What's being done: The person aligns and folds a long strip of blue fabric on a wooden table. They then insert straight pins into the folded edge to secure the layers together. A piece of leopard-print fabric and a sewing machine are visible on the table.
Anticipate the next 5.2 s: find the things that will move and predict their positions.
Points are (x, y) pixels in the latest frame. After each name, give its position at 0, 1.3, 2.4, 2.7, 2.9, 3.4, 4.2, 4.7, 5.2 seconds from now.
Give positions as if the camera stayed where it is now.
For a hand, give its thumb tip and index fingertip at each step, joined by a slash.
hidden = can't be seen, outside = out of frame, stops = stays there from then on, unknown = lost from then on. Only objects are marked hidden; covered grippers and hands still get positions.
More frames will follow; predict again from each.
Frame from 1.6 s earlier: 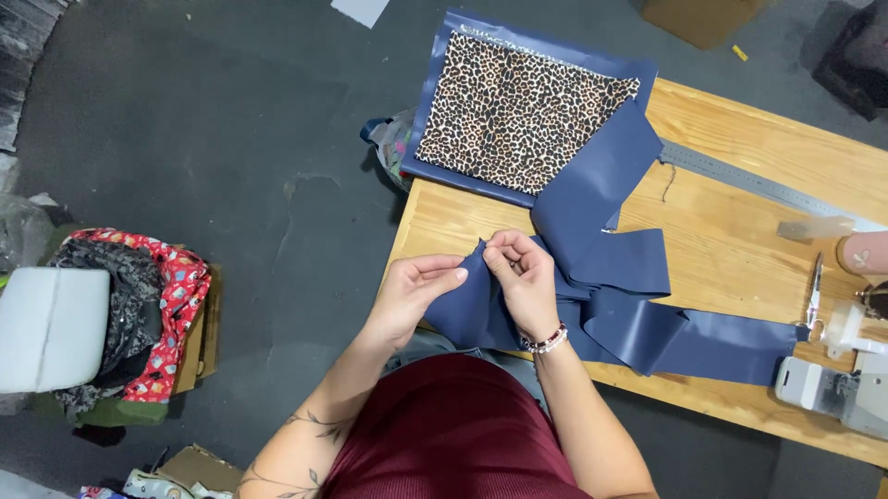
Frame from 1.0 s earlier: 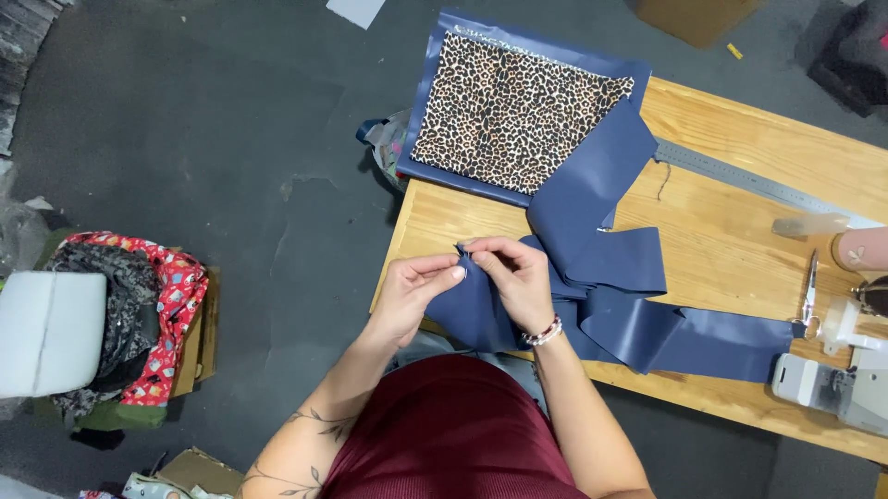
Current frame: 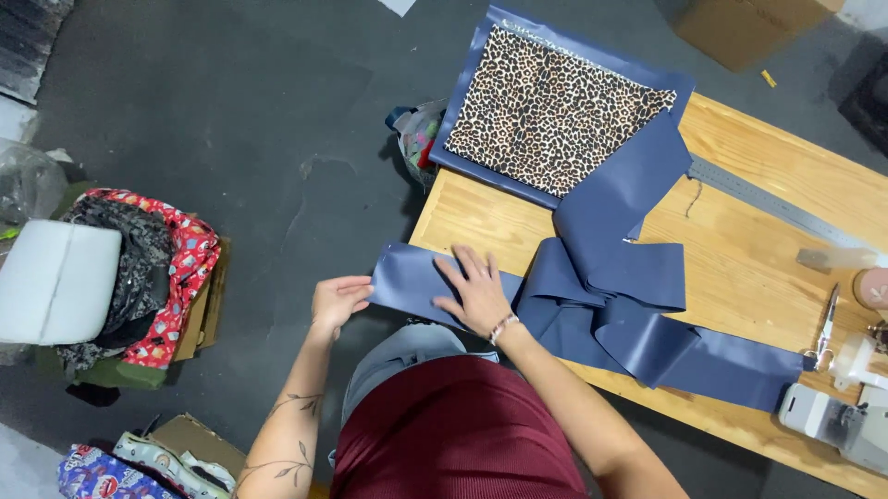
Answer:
left hand: (372, 291)/(368, 277) (431, 284)/(440, 258) (454, 244)/(443, 234) (448, 247)/(442, 235) (443, 247)/(435, 239) (447, 248)/(442, 239) (439, 237)/(434, 227) stops
right hand: (431, 298)/(435, 257) (447, 295)/(446, 253) (451, 239)/(453, 226) (449, 241)/(451, 229) (462, 215)/(461, 209) (478, 247)/(476, 241) (443, 299)/(441, 272) (455, 286)/(458, 264) (495, 281)/(505, 254)

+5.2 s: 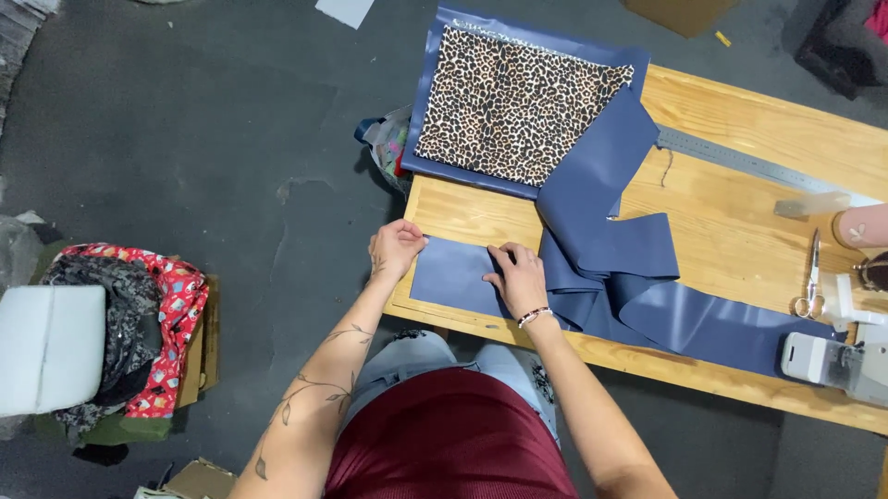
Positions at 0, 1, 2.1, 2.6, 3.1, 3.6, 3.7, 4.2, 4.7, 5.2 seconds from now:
left hand: (422, 241)/(420, 236) (438, 289)/(442, 273) (431, 285)/(443, 264) (434, 280)/(442, 265) (433, 285)/(442, 275) (437, 271)/(451, 260) (443, 279)/(448, 264) (427, 255)/(414, 250) stops
right hand: (485, 278)/(490, 250) (455, 298)/(495, 252) (487, 225)/(485, 225) (435, 231)/(438, 227) (425, 241)/(428, 238) (425, 244)/(428, 240) (426, 244)/(429, 241) (430, 248)/(433, 249) (430, 249)/(436, 251) (425, 232)/(429, 231)

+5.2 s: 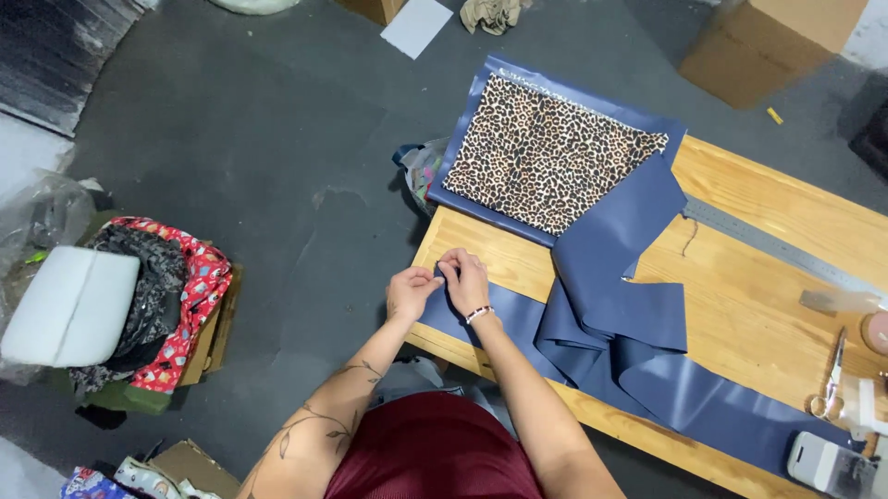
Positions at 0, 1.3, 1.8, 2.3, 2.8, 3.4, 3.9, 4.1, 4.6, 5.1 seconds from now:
long blue fabric strip: (610, 341) (606, 339) (605, 338) (633, 349) (664, 362) stops
small translucent pin container: (830, 301) (830, 301) (830, 301) (830, 301) (830, 287) (799, 298) (773, 307) (766, 313) (800, 317) (821, 313)
right hand: (440, 262)/(443, 262) (436, 277)/(439, 274) (470, 290)/(468, 279) (828, 344)/(836, 335) (803, 294)/(840, 276) (805, 291)/(809, 281) (774, 313)/(774, 303) (758, 315)/(764, 309) (819, 319)/(823, 318) (847, 325)/(860, 321)

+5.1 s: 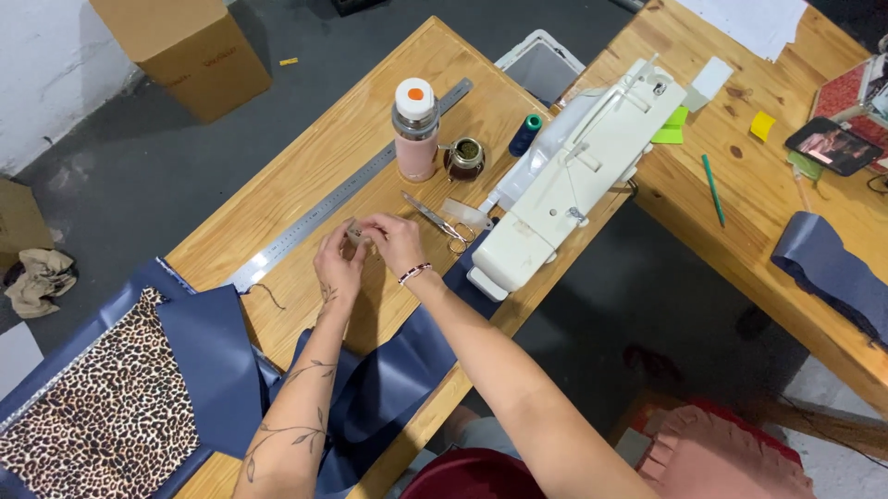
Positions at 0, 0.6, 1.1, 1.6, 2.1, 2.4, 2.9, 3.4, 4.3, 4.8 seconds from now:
long blue fabric strip: (344, 388) (344, 388) (344, 388) (344, 388) (343, 413) (344, 415) (335, 415) (334, 413) (336, 411) (330, 416)
straight pin: hidden (363, 228) (382, 247) (286, 406) outside outside outside outside outside hidden
left hand: (367, 242)/(351, 221) (372, 248)/(357, 225) (347, 302)/(318, 279) outside outside outside outside outside outside outside
right hand: (362, 230)/(357, 224) (370, 231)/(362, 221) (386, 255)/(383, 243) (229, 486)/(219, 490) outside outside outside outside outside outside

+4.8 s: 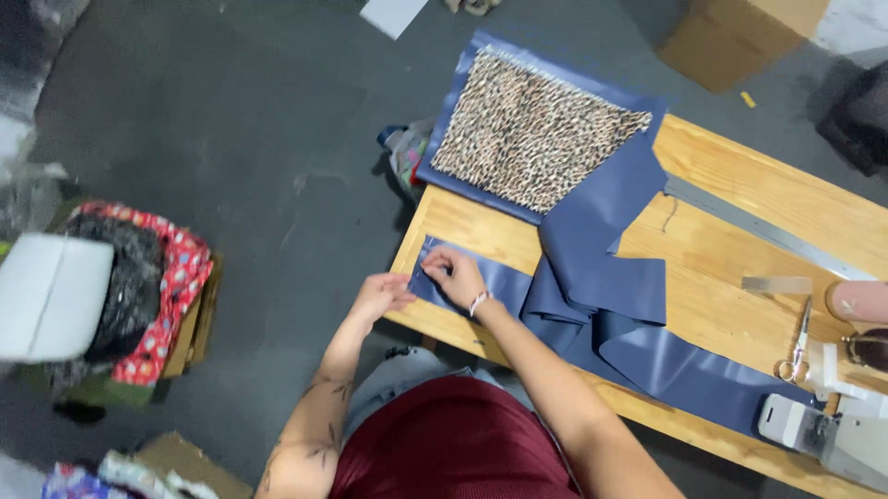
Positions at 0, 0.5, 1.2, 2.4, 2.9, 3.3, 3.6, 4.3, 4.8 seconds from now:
long blue fabric strip: (590, 313) (610, 315) (579, 307) (549, 302) (535, 294) (557, 306) (567, 307) (577, 346) (626, 341)
straight pin: (437, 240) (437, 240) hidden (364, 189) (389, 184) (430, 202) (484, 208) hidden hidden
left hand: (405, 288)/(408, 278) (422, 269)/(414, 265) (421, 265)/(427, 265) (372, 219)/(359, 213) (384, 218)/(381, 204) (430, 233)/(428, 224) (488, 246)/(498, 228) (606, 286)/(609, 247) (802, 461)/(775, 409)
right hand: (424, 272)/(425, 264) (586, 272)/(594, 267) (656, 278)/(672, 275) (609, 359)/(623, 359) (710, 401)/(729, 419) (747, 401)/(733, 382) (725, 381)/(727, 371) (729, 393)/(752, 402) (751, 433)/(780, 413)

